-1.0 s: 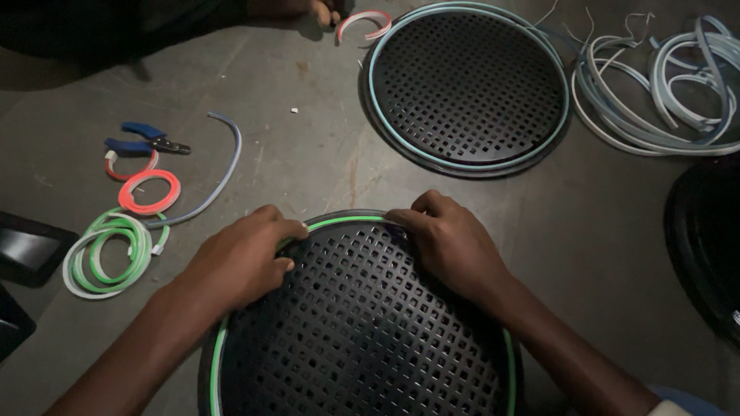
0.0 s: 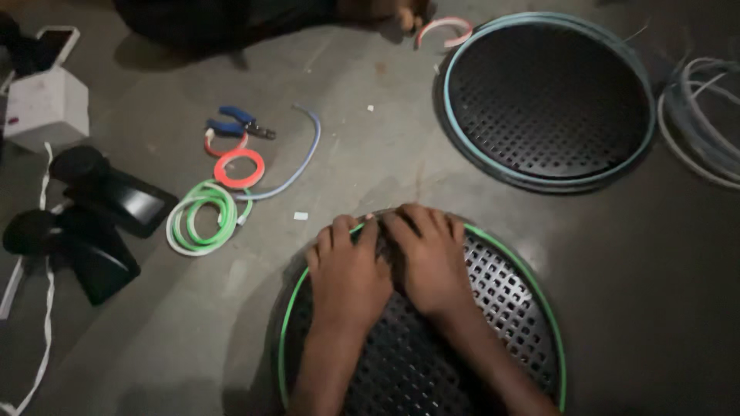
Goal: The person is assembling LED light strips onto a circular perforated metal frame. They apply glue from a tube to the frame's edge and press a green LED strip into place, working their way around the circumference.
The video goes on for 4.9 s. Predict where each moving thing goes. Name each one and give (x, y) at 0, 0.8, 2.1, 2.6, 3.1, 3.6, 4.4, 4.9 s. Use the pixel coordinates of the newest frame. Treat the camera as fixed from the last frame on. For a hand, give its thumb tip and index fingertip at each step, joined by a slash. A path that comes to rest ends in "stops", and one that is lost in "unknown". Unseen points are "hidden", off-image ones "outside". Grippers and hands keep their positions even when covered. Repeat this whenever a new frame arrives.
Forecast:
small white glue bottle: hidden hidden hidden (365, 106) (365, 106) (409, 141) (477, 211) (458, 211)
left hand: (383, 259)/(374, 213) (382, 249)/(370, 212) (381, 248)/(368, 215) (385, 252)/(367, 212) (376, 248)/(373, 219) (357, 227)/(371, 215) (361, 231)/(375, 218) (362, 233)/(376, 219)
right hand: (391, 251)/(385, 214) (394, 231)/(389, 204) (394, 231)/(389, 205) (392, 230)/(390, 205) (400, 197)/(412, 175) (395, 159)/(402, 144) (487, 223)/(479, 206) (469, 222)/(459, 202)

